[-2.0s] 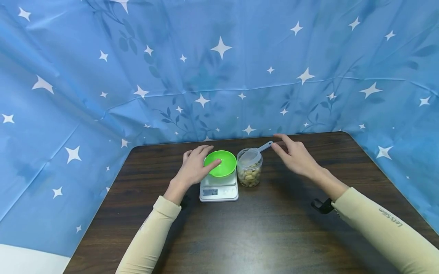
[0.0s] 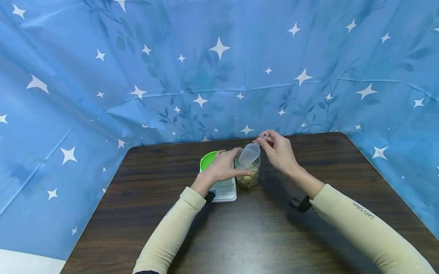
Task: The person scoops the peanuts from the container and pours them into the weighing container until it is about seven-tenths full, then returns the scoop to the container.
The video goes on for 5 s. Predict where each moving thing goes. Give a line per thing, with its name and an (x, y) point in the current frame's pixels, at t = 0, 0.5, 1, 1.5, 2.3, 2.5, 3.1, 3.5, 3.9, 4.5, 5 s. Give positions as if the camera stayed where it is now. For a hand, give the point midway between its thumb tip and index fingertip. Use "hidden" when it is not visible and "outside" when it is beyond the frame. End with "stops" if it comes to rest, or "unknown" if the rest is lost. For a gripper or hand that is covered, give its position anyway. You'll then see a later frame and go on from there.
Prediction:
right hand: (262, 138) (258, 138) (251, 144) (248, 140) (251, 137) (251, 137) (250, 137) (256, 134) (257, 136) (261, 132) (265, 128)

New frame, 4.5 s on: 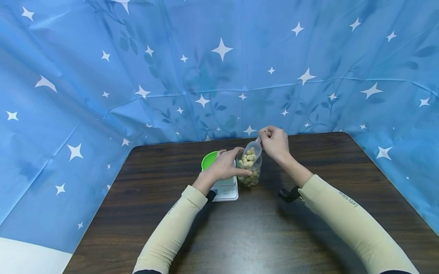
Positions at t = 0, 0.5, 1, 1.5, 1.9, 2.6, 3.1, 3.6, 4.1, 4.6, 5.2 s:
translucent plastic scoop: (252, 151) (253, 148) (255, 146) (258, 144) (258, 143) (250, 141) (240, 142) (231, 146) (234, 142) (245, 140) (250, 145)
left hand: (252, 161) (252, 161) (252, 161) (252, 161) (252, 160) (234, 156) (220, 163) (220, 165) (220, 165) (221, 162) (238, 157)
right hand: (263, 132) (267, 128) (272, 128) (276, 128) (276, 127) (269, 124) (259, 125) (247, 127) (248, 122) (259, 118) (259, 124)

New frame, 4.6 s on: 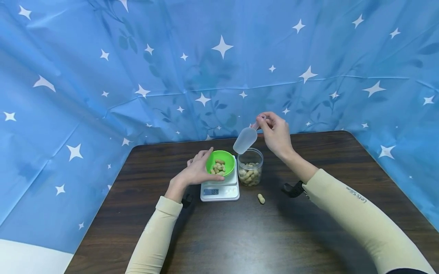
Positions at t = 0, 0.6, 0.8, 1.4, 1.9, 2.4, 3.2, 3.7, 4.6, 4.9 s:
translucent plastic scoop: (246, 139) (251, 144) (251, 146) (252, 153) (251, 155) (251, 156) (250, 158) (247, 158) (248, 153) (248, 152)
left hand: (222, 162) (239, 157) (245, 158) (251, 159) stops
right hand: (260, 118) (260, 124) (258, 126) (251, 139) (250, 143) (251, 139) (249, 140) (246, 143) (257, 131) (257, 130)

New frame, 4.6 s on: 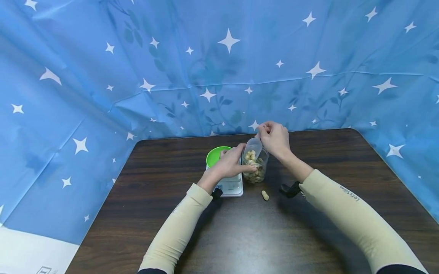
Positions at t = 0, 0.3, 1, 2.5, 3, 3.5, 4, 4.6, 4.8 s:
translucent plastic scoop: (253, 150) (254, 149) (254, 151) (258, 144) (260, 143) (260, 140) (253, 139) (242, 141) (240, 142)
left hand: (256, 156) (256, 156) (256, 156) (256, 156) (255, 156) (256, 155) (237, 155) (223, 161) (223, 162)
right hand: (263, 127) (263, 127) (257, 130) (273, 126) (277, 127) (278, 122) (271, 120) (258, 120) (255, 120)

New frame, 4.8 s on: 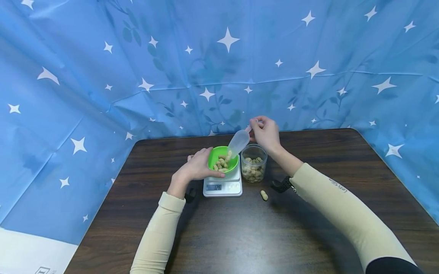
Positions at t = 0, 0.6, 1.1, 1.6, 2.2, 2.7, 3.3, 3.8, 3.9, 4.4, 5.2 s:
translucent plastic scoop: (239, 142) (249, 135) (255, 140) (254, 148) (251, 153) (250, 155) (254, 151) (256, 148) (256, 147) (259, 144) (264, 141)
left hand: (223, 162) (222, 161) (237, 157) (251, 157) (254, 157) stops
right hand: (254, 120) (264, 111) (266, 120) (257, 136) (252, 142) (251, 140) (260, 129) (266, 127) (267, 126) (274, 123) (282, 124)

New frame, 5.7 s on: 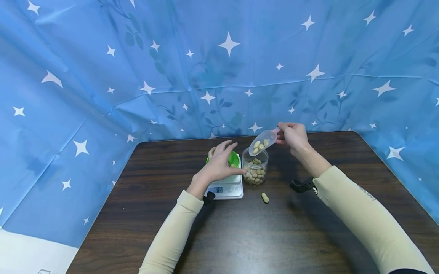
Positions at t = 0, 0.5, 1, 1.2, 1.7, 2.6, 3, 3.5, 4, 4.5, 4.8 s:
translucent plastic scoop: (263, 142) (254, 139) (244, 141) (242, 143) (236, 142) (250, 138) (256, 138) (256, 146) (253, 154) (252, 156) (252, 157)
left hand: (245, 157) (232, 158) (224, 162) (225, 162) (225, 163) (233, 158) (245, 158) (253, 157) (258, 158) stops
right hand: (281, 124) (273, 122) (263, 123) (259, 123) (251, 120) (265, 114) (269, 114) (259, 130) (252, 146) stops

